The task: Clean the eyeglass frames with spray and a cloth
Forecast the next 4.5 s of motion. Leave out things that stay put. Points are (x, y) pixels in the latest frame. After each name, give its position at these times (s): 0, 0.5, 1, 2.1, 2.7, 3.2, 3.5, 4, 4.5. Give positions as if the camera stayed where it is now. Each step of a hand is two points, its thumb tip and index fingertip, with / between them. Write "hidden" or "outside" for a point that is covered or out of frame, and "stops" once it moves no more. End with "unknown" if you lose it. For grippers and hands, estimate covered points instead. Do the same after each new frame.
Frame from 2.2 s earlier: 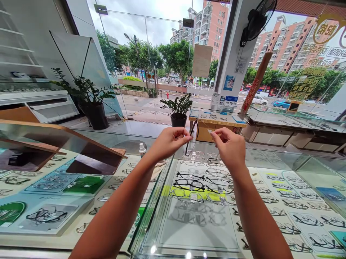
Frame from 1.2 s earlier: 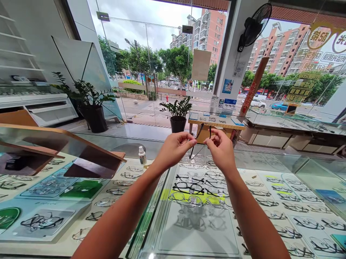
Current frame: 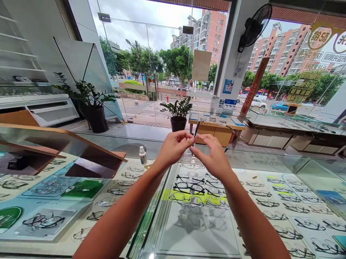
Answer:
eyeglasses with black temples: (195, 137) (205, 138) (208, 156) (203, 160) (194, 171) (197, 167) (199, 167) stops
small spray bottle: (143, 155) (143, 155) (143, 155) (172, 156) (179, 169) (185, 171) (189, 174) (144, 153) (141, 156)
left hand: (198, 139)/(193, 143) (167, 131)/(168, 132) (137, 149)/(138, 155) (165, 145)/(178, 159) (181, 158)/(181, 175) (187, 162)/(186, 179) (195, 169)/(188, 183) (149, 152)/(148, 150) (146, 157)/(143, 154)
right hand: (191, 148)/(193, 137) (201, 145)/(198, 139) (207, 159)/(203, 156) (205, 163)/(198, 164) (192, 171)/(186, 179) (199, 165)/(193, 171) (201, 164)/(194, 169) stops

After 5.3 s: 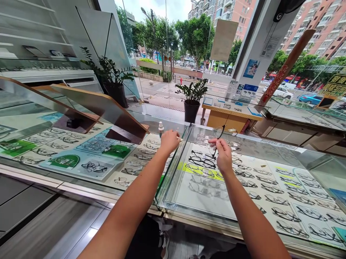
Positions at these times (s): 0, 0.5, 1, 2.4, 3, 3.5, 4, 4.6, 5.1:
eyeglasses with black temples: (216, 141) (215, 141) (215, 142) (206, 144) (207, 143) stops
beige cleaning cloth: (177, 142) (178, 141) (175, 139) (205, 140) (202, 143) (203, 143) (204, 143) (206, 145) (206, 146)
left hand: (179, 139)/(179, 138) (177, 138)/(177, 138) (176, 128)/(174, 128) (205, 136)/(201, 133) (207, 137)/(203, 137) (202, 134)/(198, 138) (204, 138)/(197, 140) (204, 143)/(199, 141) (206, 143)/(198, 142)
right hand: (217, 141)/(210, 144) (216, 141)/(210, 144) (215, 141)/(209, 144) (205, 146)/(201, 153) (207, 145)/(202, 151) (206, 145)/(203, 150) (208, 144)/(205, 150) stops

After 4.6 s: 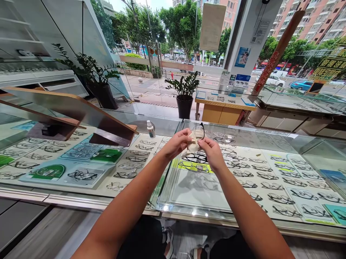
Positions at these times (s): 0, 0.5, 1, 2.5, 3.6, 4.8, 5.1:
beige cleaning cloth: (192, 143) (193, 144) (195, 140) (191, 135) (195, 135) (195, 136) (192, 137)
left hand: (194, 139)/(188, 138) (195, 139)/(188, 139) (196, 143)/(187, 141) (185, 125)/(187, 128) (191, 132)/(195, 131) (191, 133)/(194, 131) (195, 135)/(193, 133)
right hand: (198, 140)/(199, 148) (197, 142)/(198, 148) (195, 144)/(199, 149) (200, 139)/(195, 146) (198, 140)/(192, 147) stops

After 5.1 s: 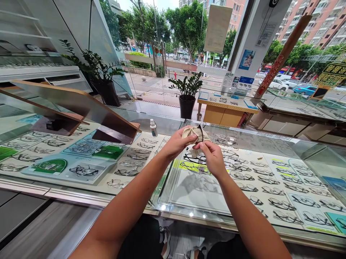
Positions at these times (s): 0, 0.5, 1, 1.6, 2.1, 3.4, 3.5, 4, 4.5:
eyeglasses with black temples: (200, 141) (200, 141) (202, 141) (200, 142) (199, 141) (200, 147) stops
left hand: (199, 136)/(197, 134) (197, 133)/(191, 134) (198, 135)/(190, 131) (203, 136)/(201, 137) (200, 132)/(200, 139) (203, 139)/(201, 138) (199, 133)/(199, 139) stops

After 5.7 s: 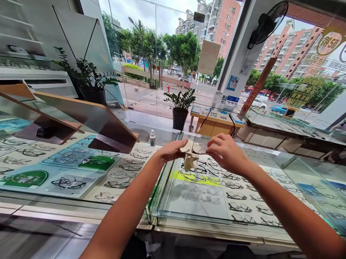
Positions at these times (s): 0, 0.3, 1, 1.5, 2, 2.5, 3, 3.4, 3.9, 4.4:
eyeglasses with black temples: (201, 147) (193, 151) (192, 149) (194, 151) (194, 154) (196, 154) (202, 148) (197, 149) (194, 160) (197, 160)
beige cleaning cloth: (190, 159) (195, 164) (195, 161) (199, 161) (198, 163) (199, 163) (196, 154) (195, 153) (194, 157) (195, 159)
left hand: (189, 139)/(192, 148) (196, 154)/(194, 162) (201, 151)/(201, 153) (203, 153)/(202, 153) (204, 156)/(203, 155) (204, 150)/(201, 154) (195, 140)/(195, 146) (194, 140)/(196, 143) (201, 151)/(198, 152) (199, 152)/(194, 154)
right hand: (208, 153)/(207, 156) (206, 155)/(207, 161) (201, 146)/(199, 146) (203, 148)/(203, 150) (201, 149)/(201, 151) (204, 147)/(204, 148) (207, 147)/(205, 148) (199, 152)/(200, 154) (196, 157)/(200, 161) (198, 155)/(201, 160)

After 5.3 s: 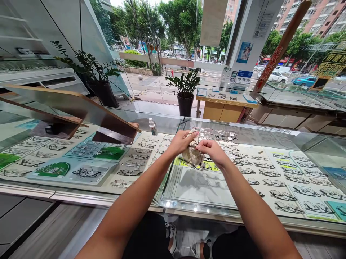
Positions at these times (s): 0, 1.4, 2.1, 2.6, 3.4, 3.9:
eyeglasses with black temples: (196, 153) (196, 148) (199, 133) (206, 132) stops
beige cleaning cloth: (191, 153) (191, 156) (196, 140) (203, 140) (199, 141) (200, 142)
left hand: (200, 134)/(192, 143) (191, 148)/(185, 154) (199, 136)/(201, 135) (206, 141)/(208, 139) (203, 134)/(201, 138) (205, 136)/(203, 140)
right hand: (196, 147)/(199, 150) (204, 155)/(208, 157) (199, 128)/(200, 130) (206, 131)/(205, 136) (203, 133)/(201, 135) (205, 132)/(204, 137)

